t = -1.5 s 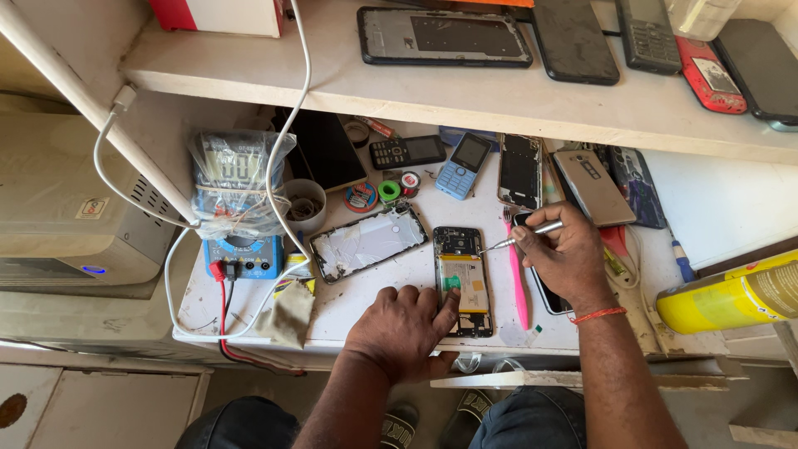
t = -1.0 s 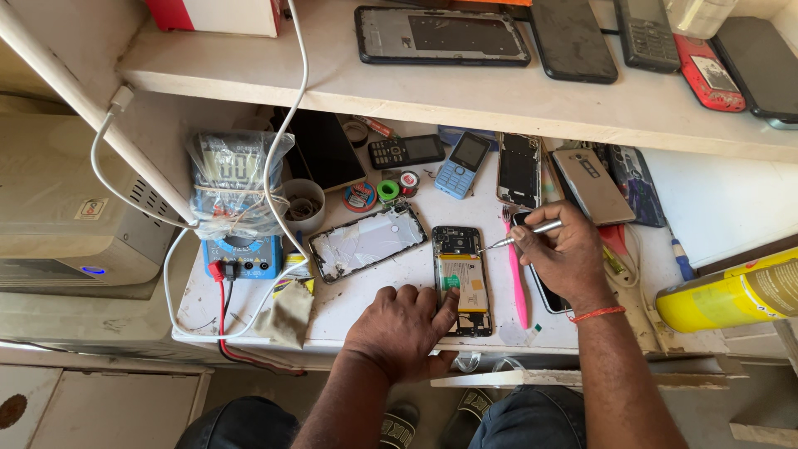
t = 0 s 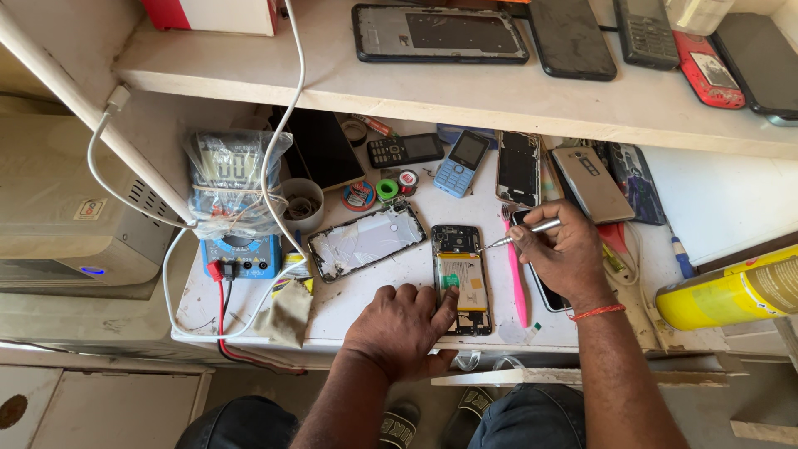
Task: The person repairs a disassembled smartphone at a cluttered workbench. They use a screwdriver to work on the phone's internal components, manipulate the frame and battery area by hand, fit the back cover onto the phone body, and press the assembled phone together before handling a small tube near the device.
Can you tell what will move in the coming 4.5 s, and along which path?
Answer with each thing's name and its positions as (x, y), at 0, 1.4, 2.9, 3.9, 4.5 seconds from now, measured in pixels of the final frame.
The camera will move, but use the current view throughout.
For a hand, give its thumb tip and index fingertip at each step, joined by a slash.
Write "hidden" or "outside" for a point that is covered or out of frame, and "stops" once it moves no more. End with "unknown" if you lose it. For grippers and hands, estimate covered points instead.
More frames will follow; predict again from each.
silver precision screwdriver: (522, 233) (559, 226) (546, 227) stops
right hand: (516, 231)/(529, 223) (552, 217)/(567, 208) (536, 217)/(554, 208) stops

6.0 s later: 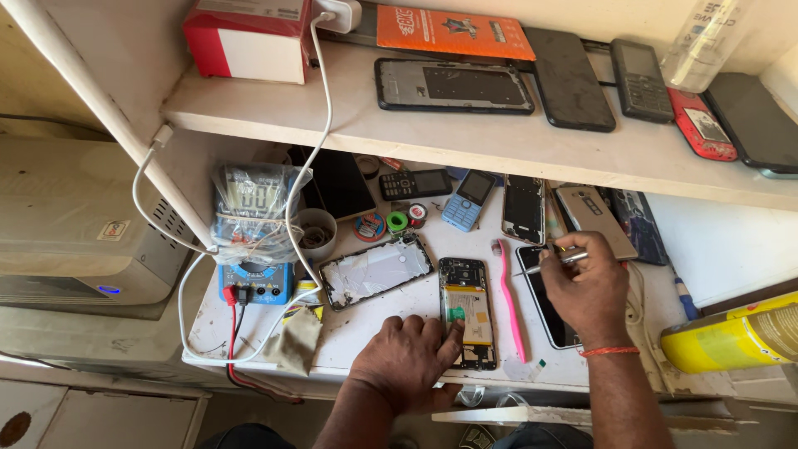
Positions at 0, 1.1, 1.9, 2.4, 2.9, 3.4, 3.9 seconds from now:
silver precision screwdriver: (551, 264) (535, 265) (534, 272) (530, 271) stops
left hand: (452, 393)/(454, 325) (453, 394)/(456, 325) (452, 394)/(454, 326) (451, 396)/(453, 325) (450, 396)/(440, 333) stops
right hand: (546, 253)/(562, 245) (528, 252)/(545, 242) (525, 262)/(541, 252) (520, 259)/(535, 250) (514, 263)/(528, 251) stops

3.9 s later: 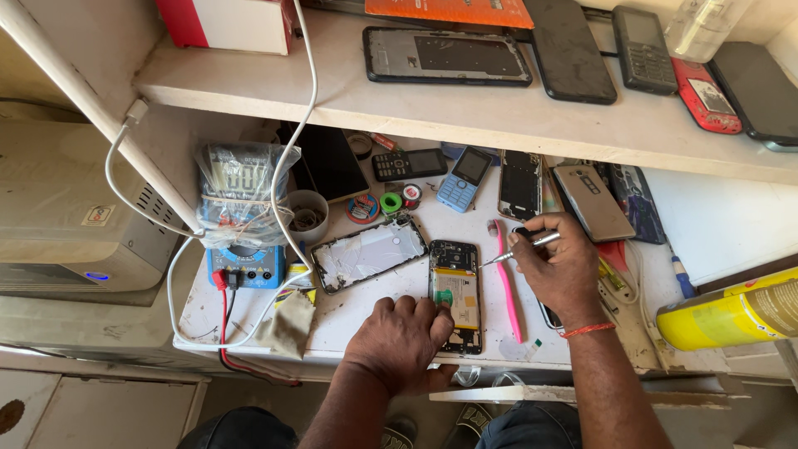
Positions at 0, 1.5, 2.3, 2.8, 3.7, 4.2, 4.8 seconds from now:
silver precision screwdriver: (520, 251) (515, 251) (515, 252) (516, 251) (514, 252) (510, 250) (503, 252)
right hand: (513, 239)/(527, 227) (510, 240)/(524, 228) (510, 240)/(523, 228) (510, 239)/(523, 226) (507, 241)/(521, 228) (500, 242)/(517, 228) (493, 250)/(498, 227)

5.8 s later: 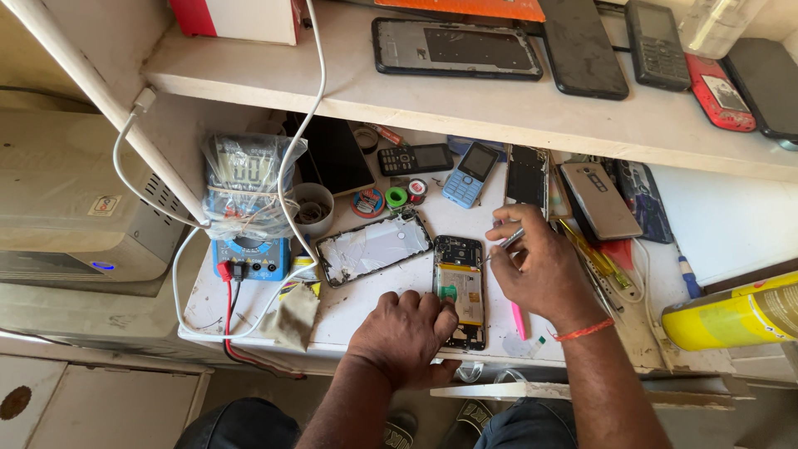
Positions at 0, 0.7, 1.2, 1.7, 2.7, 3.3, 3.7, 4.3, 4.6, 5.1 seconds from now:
silver precision screwdriver: (504, 246) (507, 244) (504, 245) (503, 247) (509, 246) (467, 240) (466, 242) (460, 242) (462, 242) (539, 223)
right hand: (492, 248)/(500, 215) (494, 248)/(506, 224) (490, 243)/(514, 231) (485, 248)/(508, 228) (498, 246)/(511, 231) (458, 248)/(469, 220) (456, 248)/(467, 220) (445, 248)/(467, 219) (453, 244)/(469, 223) (536, 216)/(548, 217)

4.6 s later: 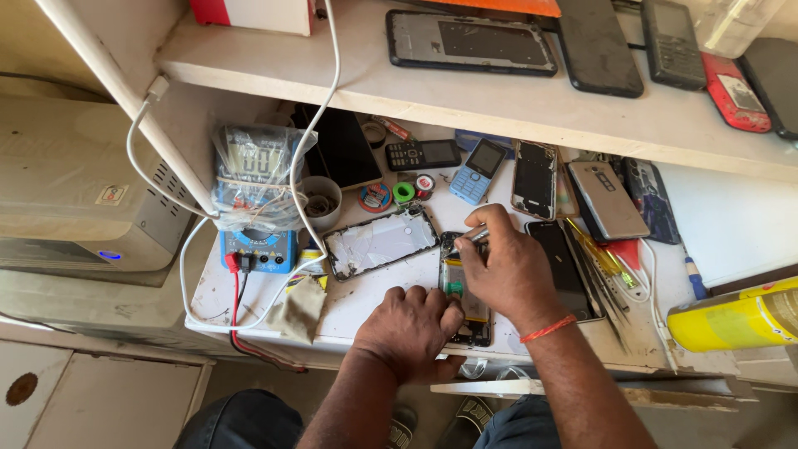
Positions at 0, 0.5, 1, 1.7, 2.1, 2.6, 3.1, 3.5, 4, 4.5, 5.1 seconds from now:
silver precision screwdriver: (469, 238) (546, 221) (500, 231) stops
gold-edged phone back cover with black interior: (534, 178) (534, 178) (534, 178) (534, 178) (534, 178) (534, 178) (534, 178) (534, 178) (525, 189) (480, 226) (463, 221)
left hand: (456, 367)/(448, 312) (454, 368)/(448, 309) (448, 370)/(442, 312) (427, 366)/(425, 322) (442, 365)/(436, 304) (446, 365)/(441, 302) (452, 339)/(440, 288) (509, 207)/(479, 186) (501, 194)/(480, 180) (427, 241)/(423, 238) (441, 266)/(436, 260)
right hand: (459, 241)/(475, 219) (543, 214)/(554, 216) (496, 243)/(504, 232) (406, 291)/(401, 276) (555, 255)/(559, 251) (558, 262)/(556, 262) (550, 261)/(555, 257) (543, 260)/(544, 259) (546, 260)/(547, 259) (509, 241)/(505, 238) (514, 243)/(507, 241)

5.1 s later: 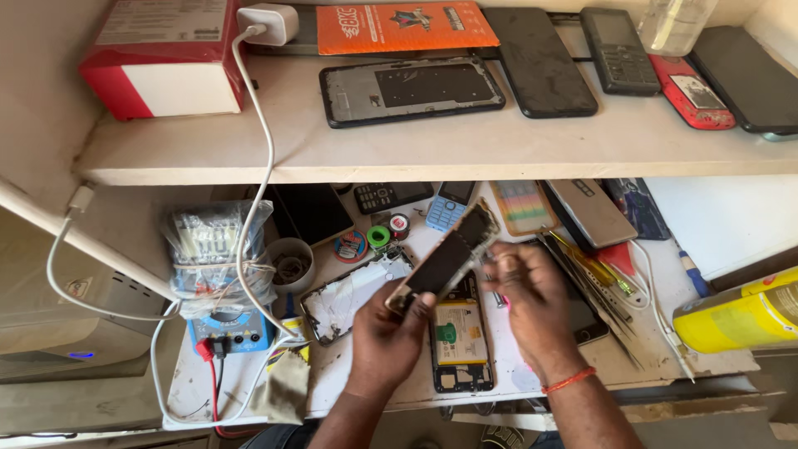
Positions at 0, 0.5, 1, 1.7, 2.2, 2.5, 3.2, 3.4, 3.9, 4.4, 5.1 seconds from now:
left hand: (433, 300)/(429, 292) (418, 291)/(411, 278) (423, 292)/(416, 281) (420, 289)/(422, 286) (418, 280)/(423, 297) (413, 278)/(420, 294) (408, 276)/(414, 291) (403, 273)/(412, 291) (403, 272)/(409, 290) stops
right hand: (504, 262)/(497, 260) (493, 267)/(488, 262) (489, 272)/(485, 260) (473, 286)/(466, 276) (472, 289)/(463, 278) (467, 291)/(460, 279) (474, 294)/(454, 283) (476, 294)/(451, 284) (475, 290)/(462, 274) (487, 291)/(471, 267) (475, 289)/(471, 273)

